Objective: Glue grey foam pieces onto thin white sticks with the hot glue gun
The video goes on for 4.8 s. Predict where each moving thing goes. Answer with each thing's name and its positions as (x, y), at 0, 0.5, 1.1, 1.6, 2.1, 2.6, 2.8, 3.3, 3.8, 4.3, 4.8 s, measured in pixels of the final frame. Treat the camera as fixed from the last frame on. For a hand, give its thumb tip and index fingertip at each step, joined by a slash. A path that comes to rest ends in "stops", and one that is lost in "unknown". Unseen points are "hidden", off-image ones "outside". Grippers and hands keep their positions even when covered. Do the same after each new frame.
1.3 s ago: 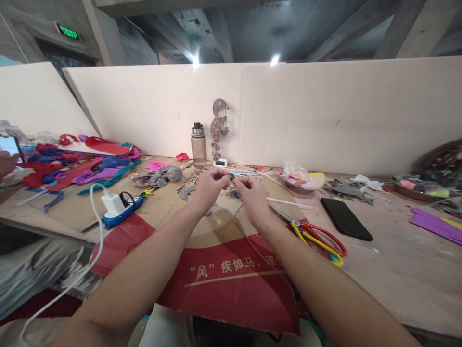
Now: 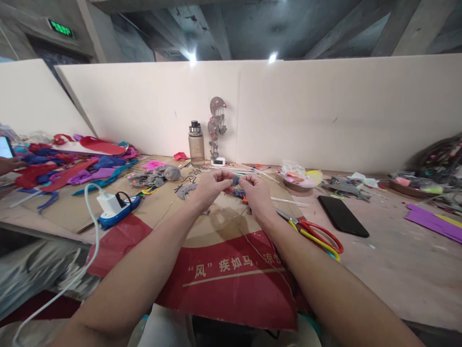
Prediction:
small grey foam piece with trailing string: (235, 180) (233, 183) (235, 184) (236, 187) (229, 181) (232, 184) (235, 185) (234, 183) (215, 165) (214, 163) (211, 163)
blue hot glue gun: (239, 194) (239, 194) (239, 194) (239, 194) (239, 194) (239, 194) (239, 194) (239, 194) (239, 194) (240, 195) (244, 168)
left hand: (235, 183)/(235, 179) (233, 182)/(231, 184) (234, 183)/(232, 188) (236, 188)/(237, 189) (226, 182)/(226, 184) (230, 184)/(230, 187) (236, 181)/(234, 189) (232, 183)/(232, 186) (216, 163)/(215, 166) (215, 162)/(214, 163) (212, 162)/(210, 164)
right hand: (240, 180)/(240, 184) (237, 182)/(237, 184) (238, 181)/(238, 187) (239, 184)/(240, 189) (238, 183)/(236, 184) (237, 182)/(236, 184) (240, 181)/(239, 186) (237, 184)/(236, 184) (227, 195)/(224, 204) (247, 203)/(252, 206) (244, 185)/(241, 178)

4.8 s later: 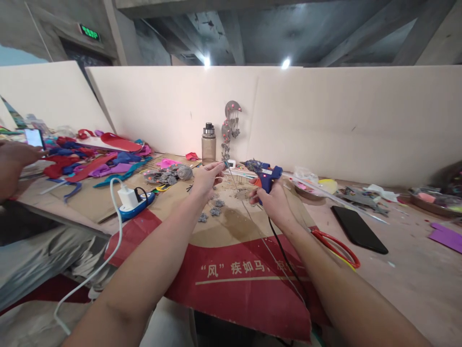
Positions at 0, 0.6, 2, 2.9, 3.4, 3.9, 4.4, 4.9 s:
small grey foam piece with trailing string: (226, 165) (228, 167) (232, 168) (235, 170) (244, 179) (247, 178) (247, 180) (248, 182)
blue hot glue gun: (263, 173) (253, 175) (252, 175) (255, 195) stops
left hand: (228, 164)/(225, 166) (230, 166)/(227, 168) (233, 168)/(229, 171) (235, 171)/(232, 172) (244, 179)/(242, 181) (247, 178)/(245, 179) (247, 180)/(245, 180) (248, 183)/(245, 182)
right hand: (258, 189)/(255, 182) (251, 189)/(250, 184) (250, 188)/(250, 182) (256, 202)/(264, 207) (245, 183)/(253, 181) (248, 183)/(248, 188) (249, 183)/(252, 190) (252, 183)/(252, 185)

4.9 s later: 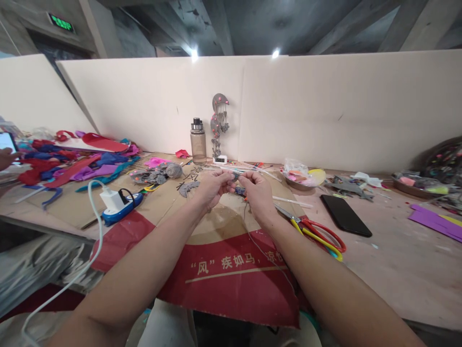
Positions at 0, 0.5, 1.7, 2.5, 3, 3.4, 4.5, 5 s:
small grey foam piece with trailing string: (236, 176) (239, 181) (237, 185) (218, 161) stops
blue hot glue gun: (240, 191) (240, 191) (240, 191) (240, 191) (245, 174) (242, 164) stops
left hand: (236, 178)/(233, 177) (239, 181)/(237, 182) (237, 185)/(236, 188) (217, 160)/(218, 163) stops
right hand: (240, 178)/(240, 180) (243, 180)/(243, 185) (240, 182)/(241, 188) (248, 183)/(251, 192) (250, 189)/(251, 190) (244, 181)/(244, 175) (239, 182)/(239, 175) (240, 181)/(240, 174)

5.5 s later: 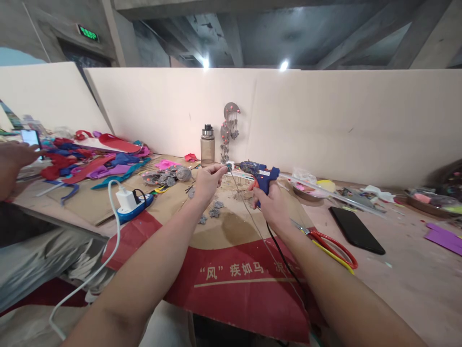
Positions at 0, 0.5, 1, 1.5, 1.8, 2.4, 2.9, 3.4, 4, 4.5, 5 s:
small grey foam piece with trailing string: (229, 167) (238, 174) (245, 180) (247, 182) (247, 183) (246, 183) (234, 185) (244, 189) (246, 195) (247, 196) (244, 192)
blue hot glue gun: (254, 190) (252, 200) (254, 196) stops
left hand: (229, 168)/(229, 170) (237, 175)/(236, 176) (243, 180)/(243, 181) (246, 181)/(245, 184) (247, 182)/(246, 185) (244, 178)/(242, 187) (235, 182)/(231, 192) (240, 187)/(238, 188) (236, 192)/(247, 194) (242, 199)/(248, 201) (239, 194)/(241, 194)

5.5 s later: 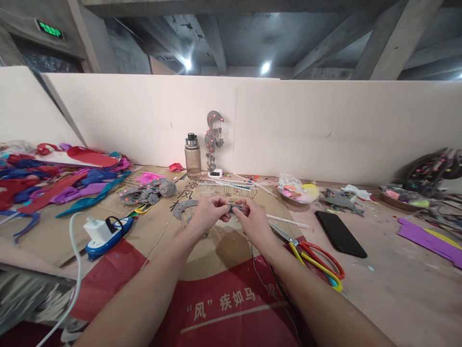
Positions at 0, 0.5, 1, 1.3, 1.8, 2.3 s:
left hand: (233, 208)/(229, 209) (229, 205)/(227, 204) (229, 206)/(228, 207) (225, 201)/(226, 211) (236, 210)/(236, 216) (230, 214)/(229, 211)
right hand: (234, 208)/(235, 207) (242, 204)/(243, 208) (242, 206)/(243, 211) (241, 207)/(243, 211) (238, 213)/(239, 217) (237, 214)/(238, 217)

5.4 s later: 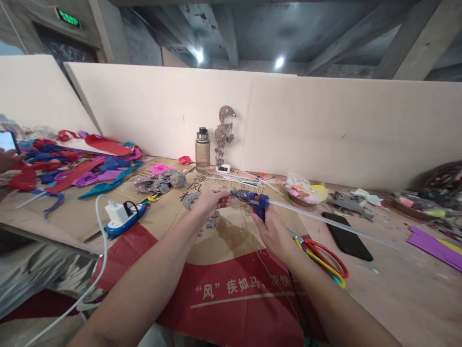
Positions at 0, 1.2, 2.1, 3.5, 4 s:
small grey foam piece with trailing string: (230, 194) (231, 193) (237, 193) (241, 195) (241, 197)
blue hot glue gun: (254, 200) (263, 197) (268, 209) stops
left hand: (230, 192)/(230, 196) (230, 192)/(229, 195) (237, 193)/(233, 195) (237, 194)/(238, 198) (241, 197)/(236, 200)
right hand: (253, 211)/(253, 203) (261, 207)/(259, 206) (251, 197)/(254, 198) (240, 197)/(242, 200) (240, 199)/(241, 201)

